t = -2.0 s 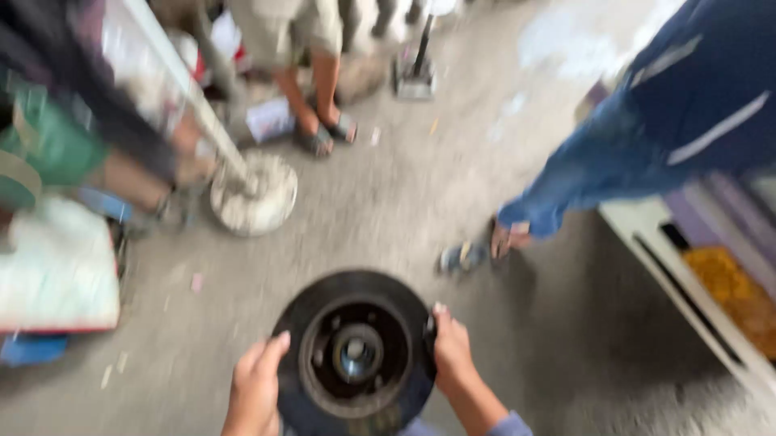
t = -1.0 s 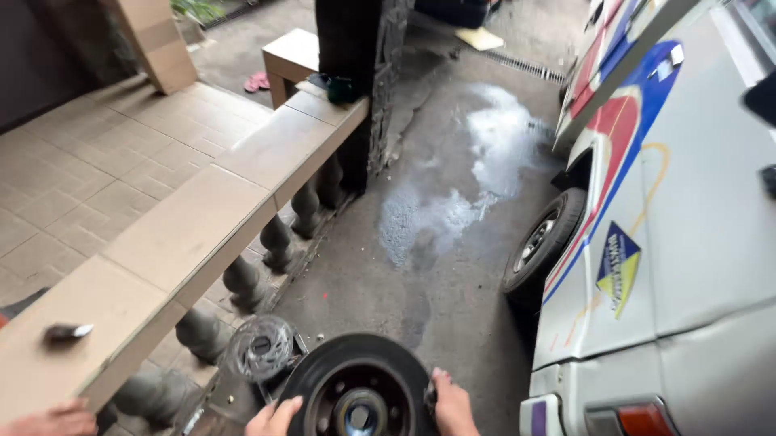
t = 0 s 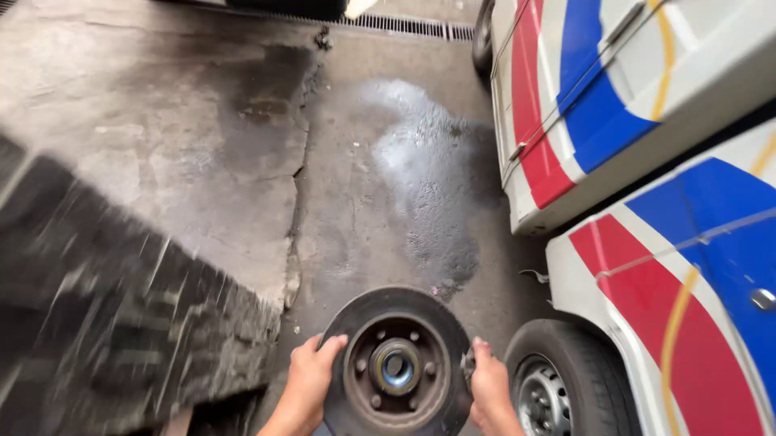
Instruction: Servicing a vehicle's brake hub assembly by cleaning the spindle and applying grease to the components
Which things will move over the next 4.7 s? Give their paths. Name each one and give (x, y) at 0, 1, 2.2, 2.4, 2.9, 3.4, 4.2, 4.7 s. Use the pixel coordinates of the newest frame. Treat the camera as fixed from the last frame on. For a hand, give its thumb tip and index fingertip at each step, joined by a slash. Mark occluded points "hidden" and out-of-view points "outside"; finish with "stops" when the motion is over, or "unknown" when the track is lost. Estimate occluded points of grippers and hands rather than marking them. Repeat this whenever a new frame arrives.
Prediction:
steel brake rotor with hub: (395, 366) (433, 6) outside outside outside outside stops
dirty gray rag with red trim: (468, 366) (465, 43) outside outside hidden hidden outside outside
left hand: (342, 342)/(344, 344) outside outside outside outside outside outside outside
right hand: (478, 344)/(466, 352) (475, 31)/(469, 46) outside outside outside outside outside outside

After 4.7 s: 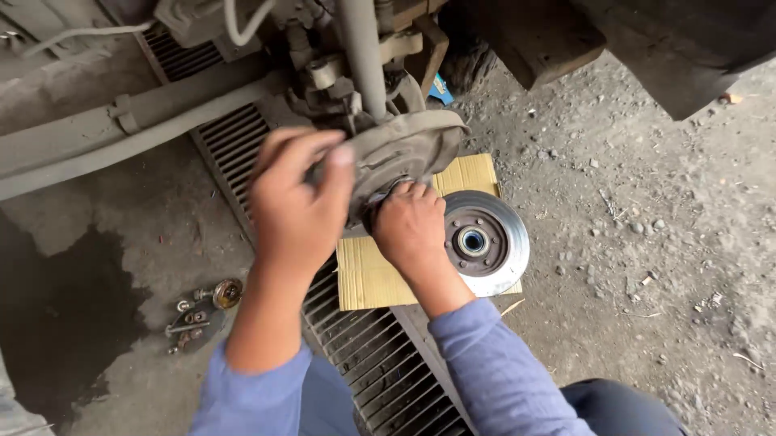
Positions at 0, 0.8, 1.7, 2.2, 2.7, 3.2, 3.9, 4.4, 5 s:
dirty gray rag with red trim: (381, 203) (389, 218) (431, 234) (466, 235) (404, 258) (403, 259) (387, 233) (406, 202) (396, 214)
left hand: (341, 149)/(337, 133) (403, 122)/(384, 82) (400, 123)/(379, 77) (399, 119)/(377, 73) (394, 124)/(375, 82) (395, 120)/(374, 81) stops
right hand: (380, 203)/(412, 185) (377, 202)/(390, 199) (424, 232)/(448, 214) (471, 232)/(468, 233) (434, 254)/(413, 239) (436, 242)/(422, 235) (369, 201)/(396, 197) (373, 229)/(377, 203) (394, 196)/(396, 192)

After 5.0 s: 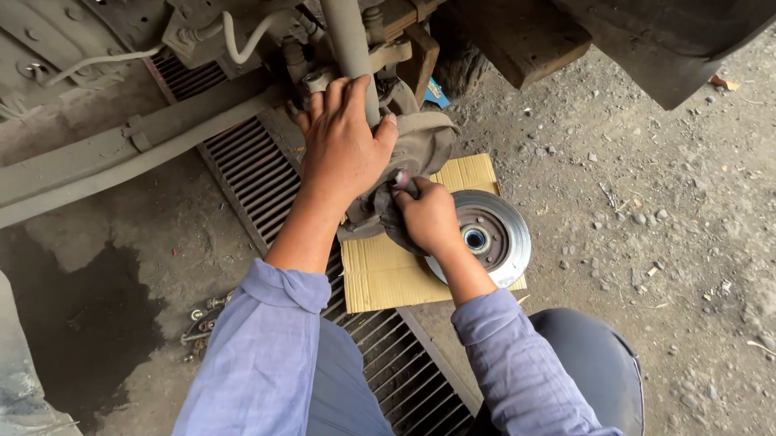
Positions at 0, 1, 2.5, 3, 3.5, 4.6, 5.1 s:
dirty gray rag with red trim: (398, 212) (400, 197) (356, 257) (373, 232) (384, 211) (383, 217) (405, 218)
left hand: (388, 122)/(365, 82) (392, 127)/(368, 87) (387, 130)/(365, 96) (387, 132)/(365, 96) (389, 131)/(365, 95) (356, 277)/(339, 264) (494, 417)/(468, 363)
right hand: (395, 195)/(397, 192) (376, 218)/(384, 203) (360, 248)/(365, 239) (377, 231)/(385, 217) (376, 234)/(388, 222) (377, 231)/(376, 207) (396, 212)/(387, 204)

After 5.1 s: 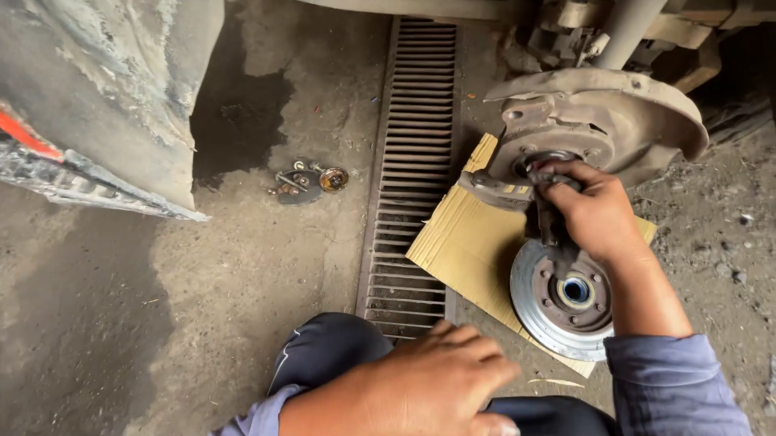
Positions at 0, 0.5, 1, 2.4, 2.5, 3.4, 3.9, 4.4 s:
dirty gray rag with red trim: (548, 200) (539, 193) (600, 248) (567, 192) (547, 187) (503, 230) (490, 223) (521, 179)
left hand: (508, 427)/(512, 365) (498, 388)/(503, 344) (459, 337)/(468, 307) (460, 324)/(467, 306) (460, 326)/(467, 308) (465, 278)/(460, 262) (504, 222)/(493, 216) (513, 195)/(526, 165)
right hand: (546, 187)/(542, 175) (540, 200)/(539, 187) (616, 201)/(600, 202) (570, 178)/(587, 170) (544, 180)/(567, 163) (560, 195)/(536, 193) (519, 253)/(523, 261) (554, 342)/(551, 341)

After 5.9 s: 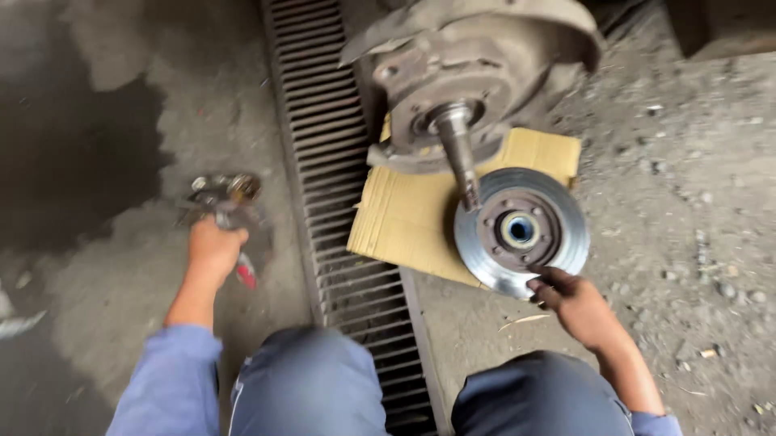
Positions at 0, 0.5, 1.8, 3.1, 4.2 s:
dirty gray rag with red trim: (236, 230) (372, 222) (373, 244) (388, 280) (388, 280)
left hand: (245, 239)/(235, 231) (358, 218)/(340, 211) (362, 245)/(348, 241) (317, 127)/(316, 126) (296, 142)/(303, 144)
right hand: (534, 290)/(530, 276) (572, 308)/(570, 299) (537, 299)/(536, 296) (474, 268)/(495, 253) (401, 340)/(407, 312)

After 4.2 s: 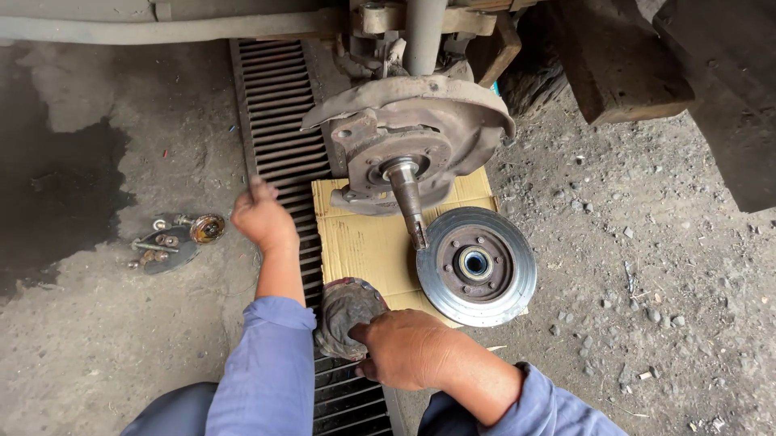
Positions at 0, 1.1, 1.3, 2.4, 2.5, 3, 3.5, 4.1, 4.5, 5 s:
left hand: (260, 184)/(268, 186) (313, 261)/(313, 242) (325, 260)/(318, 244) (344, 258)/(336, 245) (346, 257)/(340, 245) (342, 254)/(333, 240) (335, 250)/(334, 236) (341, 247)/(336, 227) (380, 270)/(377, 262) (415, 261)/(405, 265)
right hand: (359, 374)/(366, 346) (320, 363)/(324, 332) (319, 373)/(327, 343) (359, 392)/(365, 355) (365, 388)/(367, 355) (377, 385)/(359, 359) (373, 394)/(371, 366) (387, 377)/(384, 376) (499, 320)/(495, 324) (534, 255)/(539, 259)

